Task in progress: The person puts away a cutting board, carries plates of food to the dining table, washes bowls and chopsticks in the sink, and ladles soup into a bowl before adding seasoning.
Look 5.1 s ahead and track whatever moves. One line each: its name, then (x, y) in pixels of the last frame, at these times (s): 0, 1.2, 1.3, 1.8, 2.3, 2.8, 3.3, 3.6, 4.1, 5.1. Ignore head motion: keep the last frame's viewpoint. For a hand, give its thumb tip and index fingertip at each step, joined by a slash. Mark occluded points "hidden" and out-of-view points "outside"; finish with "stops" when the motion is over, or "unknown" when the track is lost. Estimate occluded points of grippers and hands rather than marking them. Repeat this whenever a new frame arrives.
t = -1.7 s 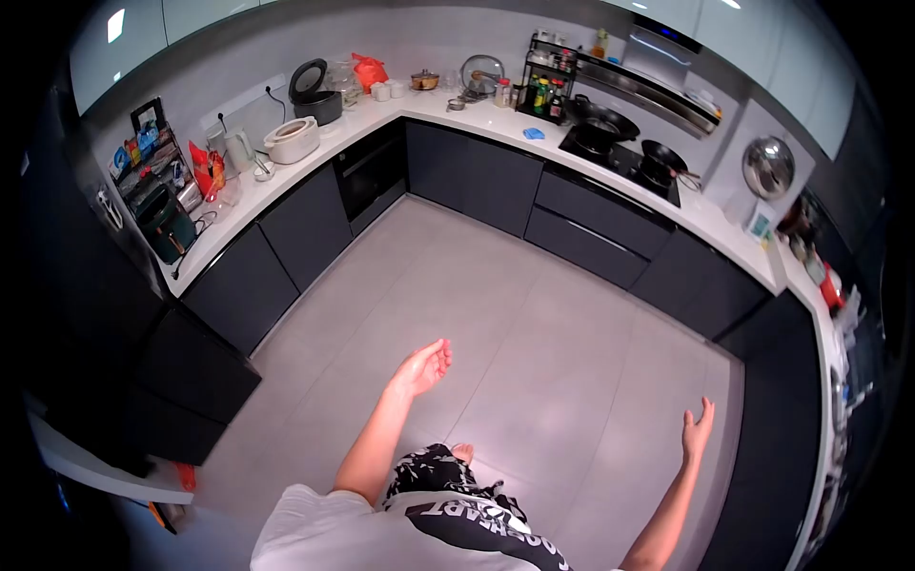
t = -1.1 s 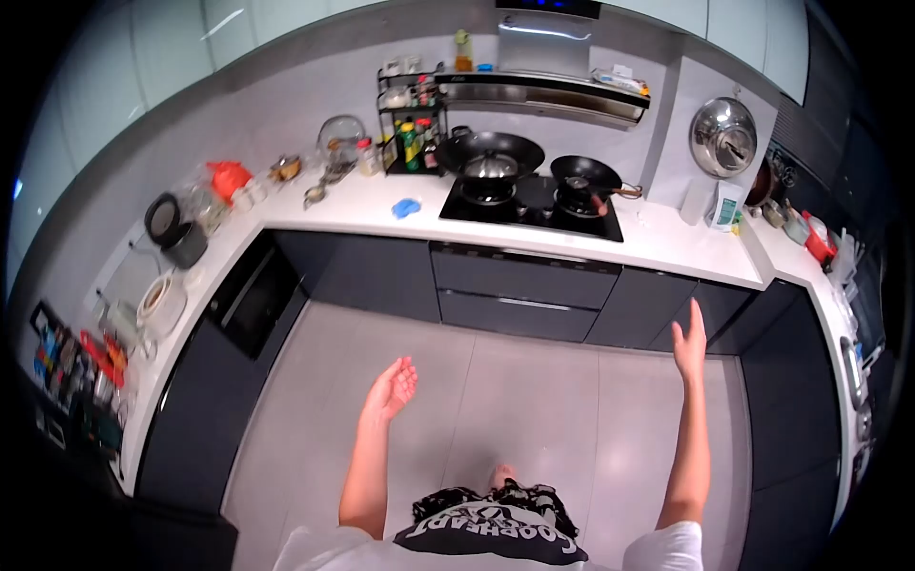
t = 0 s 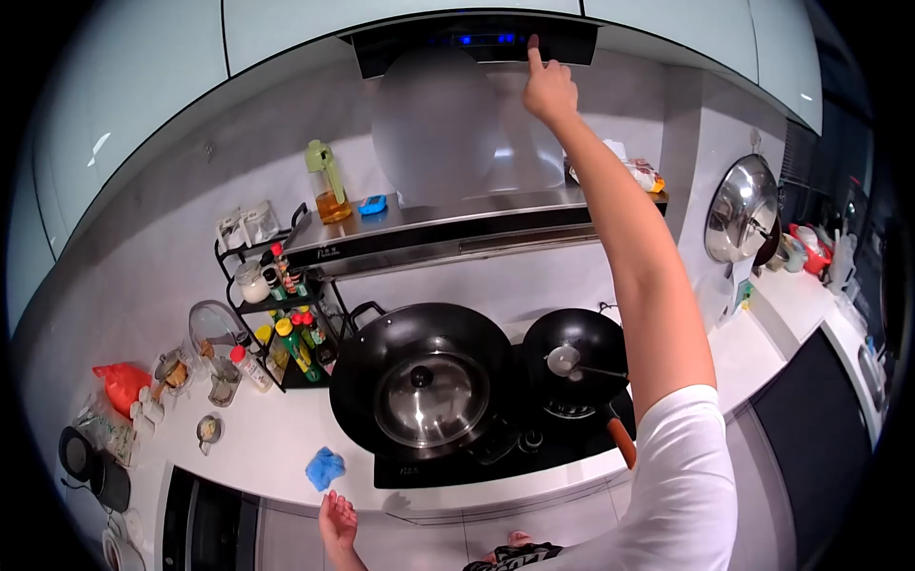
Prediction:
white bowl with dark rim: hidden hidden hidden hidden hidden hidden (817, 242) (808, 247) (808, 246) (836, 244)
left hand: (324, 496)/(332, 494) (733, 409)/(737, 413) (769, 410)/(772, 415) (828, 388)/(830, 394) (843, 325)/(844, 329) (837, 287)/(838, 290) (816, 243)/(816, 246) (806, 243)/(799, 245) (811, 240)/(803, 243) (839, 244)/(834, 241)
right hand: (527, 87)/(535, 38) (822, 425)/(837, 400) (834, 439)/(848, 417) (851, 454)/(858, 444) (869, 368)/(872, 361) (857, 306)/(857, 300) (826, 258)/(826, 251) (811, 245)/(812, 245) (807, 246)/(812, 247) (840, 243)/(834, 244)

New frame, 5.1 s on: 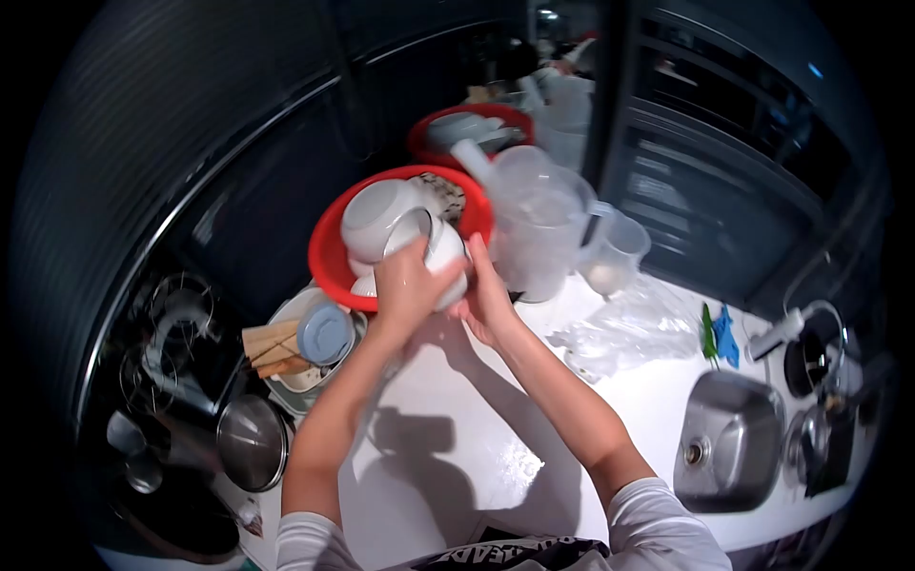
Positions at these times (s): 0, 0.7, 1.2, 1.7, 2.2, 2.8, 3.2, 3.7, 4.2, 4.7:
white bowl with dark rim: (409, 236) (788, 521) hidden hidden (848, 456) (846, 435) (853, 439) hidden hidden hidden
white bowl with dark rim: (433, 251) (771, 527) hidden hidden hidden (846, 446) (852, 450) (847, 450) (847, 444) (851, 443)
white bowl with dark rim: (449, 268) (775, 536) hidden hidden hidden (847, 449) stops
left hand: (464, 259)/(432, 259) (786, 550)/(800, 533) unknown
right hand: (476, 239)/(449, 243) (789, 543)/(789, 515) unknown

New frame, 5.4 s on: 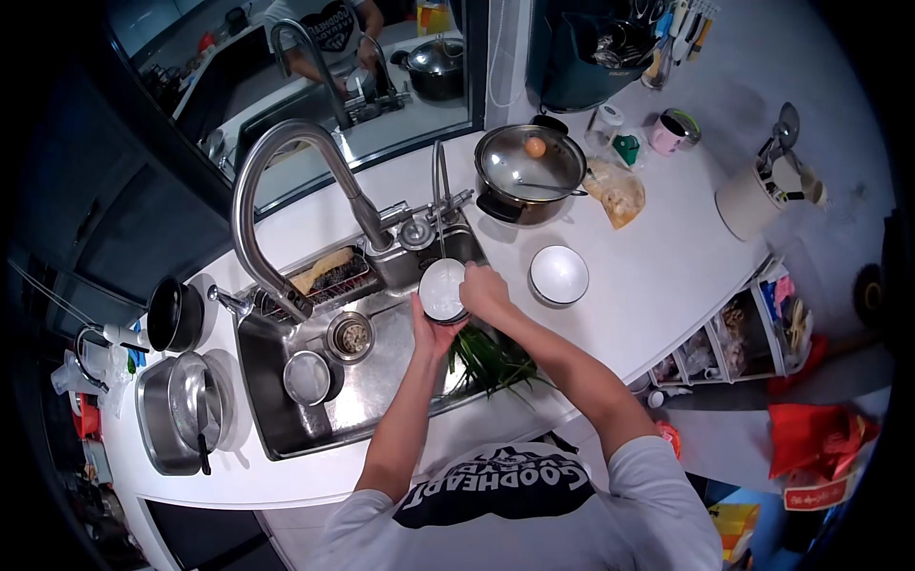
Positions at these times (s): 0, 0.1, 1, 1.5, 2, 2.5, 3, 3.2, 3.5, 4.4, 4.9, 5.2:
white bowl with dark rim: (445, 288) (442, 289) (505, 274) (572, 275) (565, 290) stops
white bowl with dark rim: (445, 317) (443, 318) (407, 315) (543, 277) (569, 269) stops
bundle of dark chopsticks: hidden hidden hidden hidden (636, 52) (649, 40) (642, 44) (659, 31) (652, 44) (761, 61) (607, 209) (490, 282)
left hand: (413, 294)/(442, 284) (412, 294)/(443, 282) (415, 334)/(398, 303) (518, 261)/(520, 274) (551, 257)/(544, 268) (535, 255)/(515, 256) (516, 261)/(503, 261) (504, 262)/(493, 260) (517, 254)/(512, 250) (550, 229)/(536, 207) (587, 257)/(564, 231) (498, 301)/(509, 307)
right hand: (469, 283)/(472, 276) (469, 287)/(472, 277) (533, 277)/(531, 248) (587, 284)/(585, 281) (639, 65)/(647, 55) (649, 43)/(653, 27) (637, 31)/(633, 23) (666, 6)/(662, 0) (651, 28)/(647, 21) unknown

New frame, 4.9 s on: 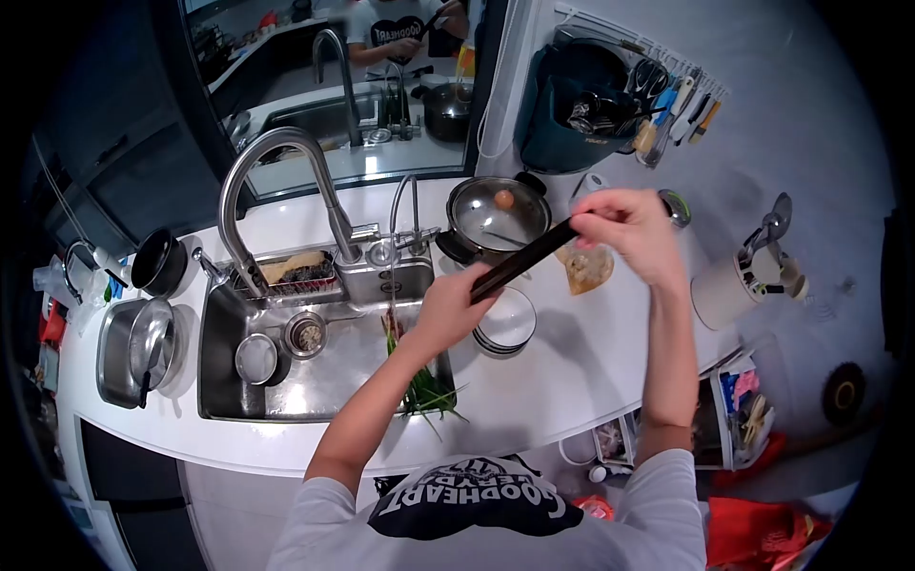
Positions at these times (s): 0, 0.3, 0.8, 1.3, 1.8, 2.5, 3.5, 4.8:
bundle of dark chopsticks: (523, 258) (420, 308) (384, 335) (388, 342) (399, 350) (396, 322) (395, 348) (373, 359)
left hand: (504, 302)/(489, 274) (421, 326)/(432, 335) (386, 358)/(401, 356) (389, 362)/(405, 358) (401, 371)/(414, 369) (401, 321)/(406, 331) (398, 348)/(409, 355) (384, 370)/(382, 379)
right hand: (579, 219)/(574, 214) (432, 271)/(432, 277) (390, 298)/(390, 306) (395, 302)/(390, 305) (392, 302)/(394, 301) (712, 80)/(714, 81) (389, 289)/(385, 293) (459, 309)/(466, 278)

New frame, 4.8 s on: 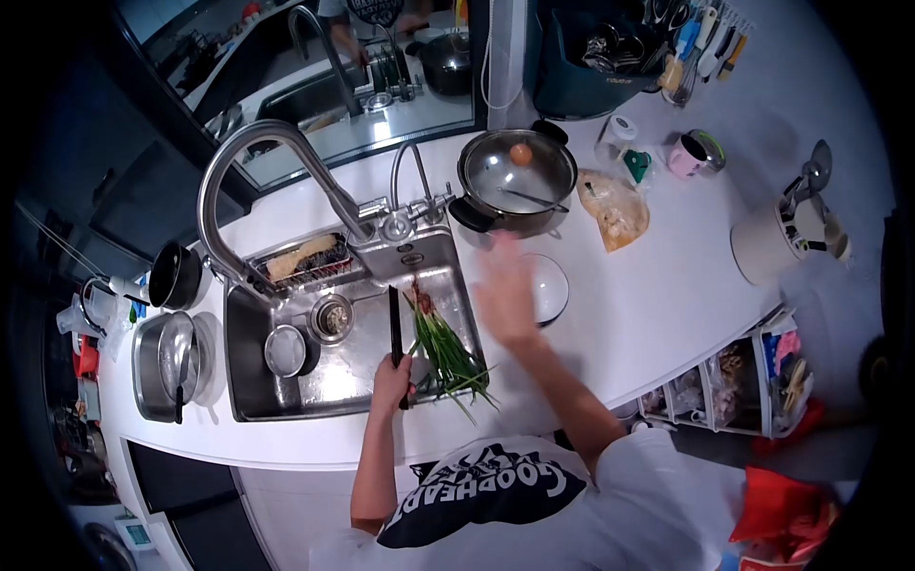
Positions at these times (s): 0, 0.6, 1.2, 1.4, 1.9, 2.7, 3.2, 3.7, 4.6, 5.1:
white bowl with dark rim: (529, 314) (529, 314) (527, 317) (479, 270) (363, 287) (260, 514) hidden hidden hidden (613, 324)
white bowl with dark rim: (530, 307) (530, 307) (529, 309) (482, 279) (372, 318) (258, 527) hidden hidden hidden (624, 324)
white bowl with dark rim: (540, 288) (540, 288) (528, 288) (494, 302) (380, 337) (259, 534) outside outside (619, 409) (646, 321)
bundle of dark chopsticks: (396, 344) (418, 340) (421, 334) (406, 351) (357, 417) outside outside outside (587, 414) (590, 309)
left hand: (409, 355)/(408, 364) (432, 351)/(433, 359) (448, 350)/(442, 343) (433, 363)/(428, 355) (385, 427)/(378, 416) outside outside outside (565, 402)/(604, 413) (609, 318)/(599, 317)
right hand: (481, 287)/(485, 251) (588, 261)/(584, 248) (543, 300)/(530, 289) (513, 300)/(505, 266) (399, 307)/(377, 277) (275, 539)/(264, 519) outside outside (673, 417)/(648, 399) (657, 325)/(645, 314)

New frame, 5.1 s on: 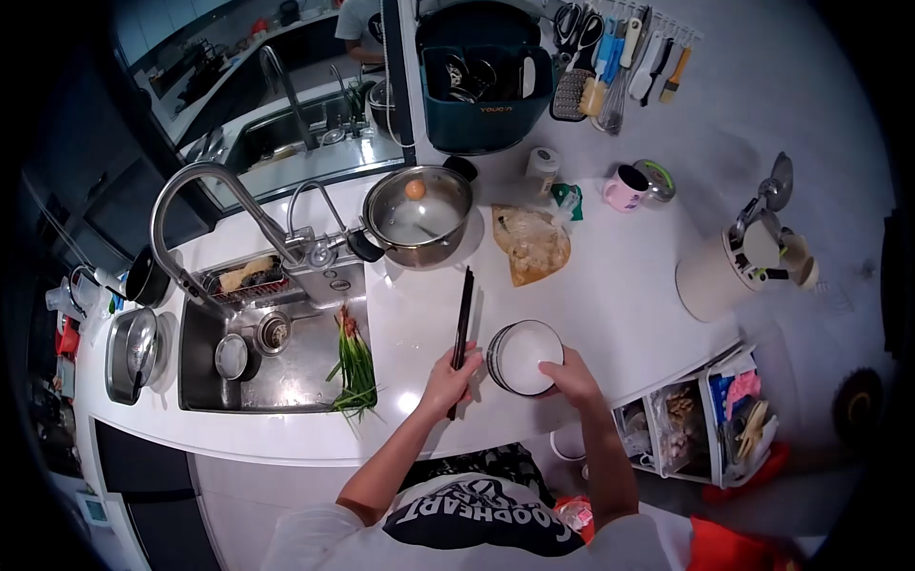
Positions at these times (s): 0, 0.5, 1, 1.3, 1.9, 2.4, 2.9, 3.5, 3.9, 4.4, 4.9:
white bowl with dark rim: (529, 357) (552, 330) (553, 329) (553, 329) (553, 329) (553, 329) (553, 329) (504, 355) (316, 554) outside hidden
bundle of dark chopsticks: (462, 340) (548, 301) (554, 302) (556, 303) (542, 301) (524, 299) (498, 311) (455, 370) outside outside hidden
steel ladle: (738, 234) (738, 234) (738, 234) (738, 234) (741, 218) (763, 192) (659, 214) (534, 321) (296, 524) outside hidden
left hand: (477, 350)/(476, 349) (545, 326)/(529, 299) (552, 335)/(536, 298) (555, 332)/(538, 289) (548, 331)/(526, 301) (536, 316)/(522, 310) (515, 313)/(510, 320) (463, 359)/(476, 370) (300, 567)/(316, 560) outside unknown
right hand: (540, 362)/(534, 349) (568, 336)/(562, 329) (580, 318)/(568, 320) (611, 305)/(610, 302) (726, 228)/(724, 232) (755, 211)/(755, 217) (649, 232)/(655, 243) (530, 320)/(517, 333) (304, 512)/(306, 518) outside unknown

